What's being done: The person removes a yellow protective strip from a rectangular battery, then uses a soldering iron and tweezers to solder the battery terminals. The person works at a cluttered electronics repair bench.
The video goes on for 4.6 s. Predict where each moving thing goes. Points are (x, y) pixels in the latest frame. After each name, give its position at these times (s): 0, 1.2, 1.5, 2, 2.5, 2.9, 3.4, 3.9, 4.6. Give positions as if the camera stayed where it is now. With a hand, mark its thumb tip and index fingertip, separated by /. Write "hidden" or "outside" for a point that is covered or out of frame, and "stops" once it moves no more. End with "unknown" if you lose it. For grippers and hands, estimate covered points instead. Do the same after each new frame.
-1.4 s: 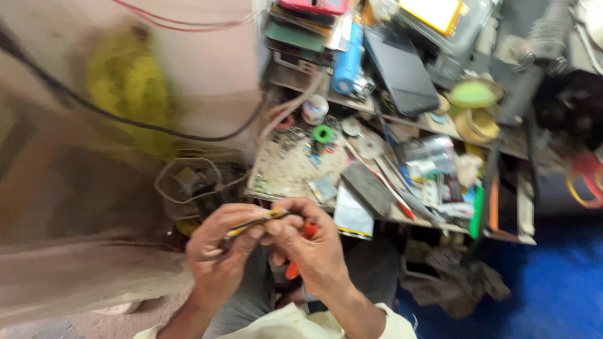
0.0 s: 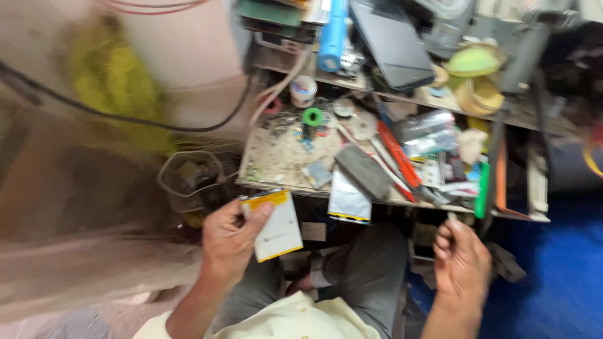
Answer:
white battery with yellow tape: (274, 226) (282, 256) (280, 257) (276, 255) (267, 276) (272, 263) (267, 260) (258, 254) (251, 260)
left hand: (269, 208)/(273, 205) (287, 264)/(283, 249) (277, 257)/(275, 243) (244, 258)/(235, 222) (248, 260)/(248, 247) (252, 244)/(254, 236) (247, 240)/(245, 230) (236, 233)/(235, 226) (228, 240)/(232, 234)
right hand: (455, 222)/(451, 224) (301, 252)/(309, 254) (296, 250)/(304, 241) (298, 255)/(295, 247) (271, 259)/(271, 250) (272, 243)/(273, 238) (266, 239)/(269, 235) (256, 235)/(261, 233) (249, 240)/(252, 239)

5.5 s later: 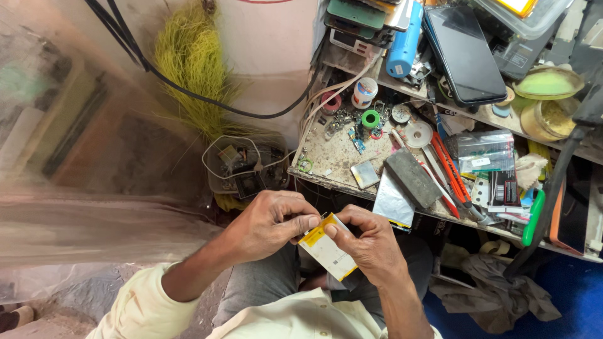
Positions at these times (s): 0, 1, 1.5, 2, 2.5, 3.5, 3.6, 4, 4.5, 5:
white battery with yellow tape: (330, 248) (319, 276) (355, 312) (361, 315) (380, 335) (356, 192) (360, 183) (368, 160) (376, 133) (393, 131)
left hand: (318, 221)/(318, 223) (306, 237)/(306, 241) (326, 246)/(327, 245) (329, 246)/(331, 249) (339, 261)/(339, 255) (325, 206)/(333, 209) (326, 209)/(333, 212) (334, 204)/(341, 202) (339, 195)/(344, 190) (342, 192)/(348, 186)
right hand: (327, 230)/(325, 230) (325, 239)/(324, 240) (338, 251)/(337, 253) (339, 254)/(339, 257) (338, 274)/(343, 258) (451, 288)/(455, 272) (466, 280)/(470, 266) (410, 237)/(415, 227) (365, 187)/(359, 172) (374, 184)/(366, 169)

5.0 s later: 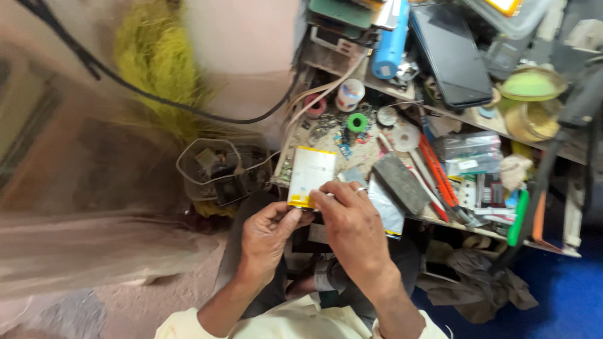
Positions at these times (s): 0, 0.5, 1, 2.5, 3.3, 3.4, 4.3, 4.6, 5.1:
orange utility knife: (437, 172) (437, 172) (474, 180) (436, 161) (346, 237) (345, 236) (428, 143) (418, 140) (427, 144)
left hand: (295, 212)/(302, 205) (293, 224)/(296, 213) (267, 231)/(269, 218) (360, 160)/(367, 147) (292, 206)/(298, 205) (292, 206)/(298, 205) (369, 165)/(377, 151) (380, 150)/(387, 136) (376, 148)/(390, 130)
right hand: (324, 208)/(314, 192) (464, 200)/(471, 191) (495, 207)/(507, 200) (472, 182)/(473, 167) (365, 264)/(366, 250) (365, 263)/(365, 249) (460, 166)/(466, 150) (448, 154)/(452, 139) (462, 156)/(464, 142)

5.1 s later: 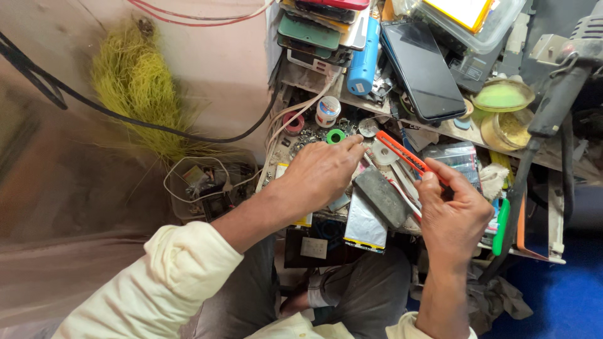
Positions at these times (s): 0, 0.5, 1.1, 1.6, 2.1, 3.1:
orange utility knife: (406, 157) (378, 242) (338, 260) (335, 259) (454, 225) (417, 177)
left hand: (346, 167)/(359, 148) (249, 210)/(243, 201) (266, 224)/(274, 222) (265, 223)/(272, 223) (251, 234)/(259, 228) (227, 259)/(232, 249)
right hand: (429, 173)/(431, 159) (412, 271)/(410, 252) (358, 287)/(359, 276) (352, 286)/(351, 275) (465, 259)/(472, 242) (411, 200)/(420, 198)

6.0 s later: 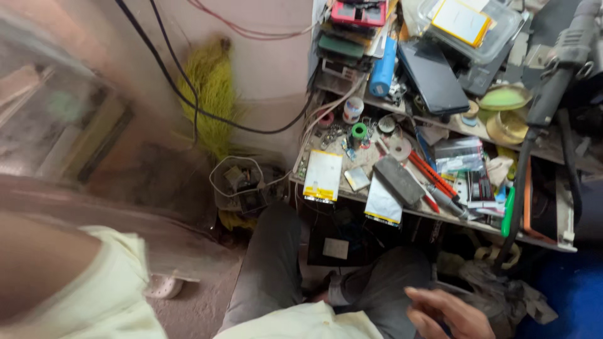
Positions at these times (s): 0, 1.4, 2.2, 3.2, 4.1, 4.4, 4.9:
blue-handled soldering iron: hidden (375, 256) (351, 251) (346, 244) (434, 186) (428, 174) (398, 167)
dark grey rectangular block: (399, 181) (399, 181) (399, 181) (399, 181) (399, 181) (398, 181) (366, 177)
left hand: (87, 88)/(36, 76) (298, 228)/(303, 235) (294, 220)/(304, 227) stops
right hand: (410, 307)/(410, 285) (397, 274)/(387, 255) (357, 266)/(358, 244) (350, 262)/(349, 239) (403, 206)/(413, 192) (393, 195)/(411, 179) (367, 192)/(379, 174)

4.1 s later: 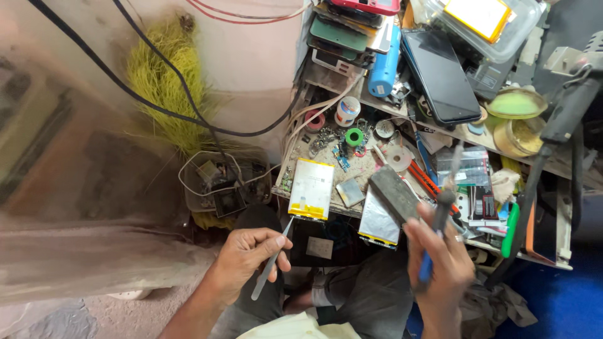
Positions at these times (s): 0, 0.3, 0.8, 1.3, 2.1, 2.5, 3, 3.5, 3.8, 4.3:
blue-handled soldering iron: (441, 213) (432, 195) (402, 191) (370, 198) (349, 270) (348, 266) (347, 264) (346, 265) (346, 265) (344, 258)
dark grey rectangular block: (395, 194) (395, 195) (362, 193) (324, 185) stops
right hand: (404, 232)/(418, 220) (391, 215)/(414, 200) (365, 216)/(381, 199) (348, 228)/(357, 203) (357, 283)/(356, 262) (350, 276)/(351, 257) stops

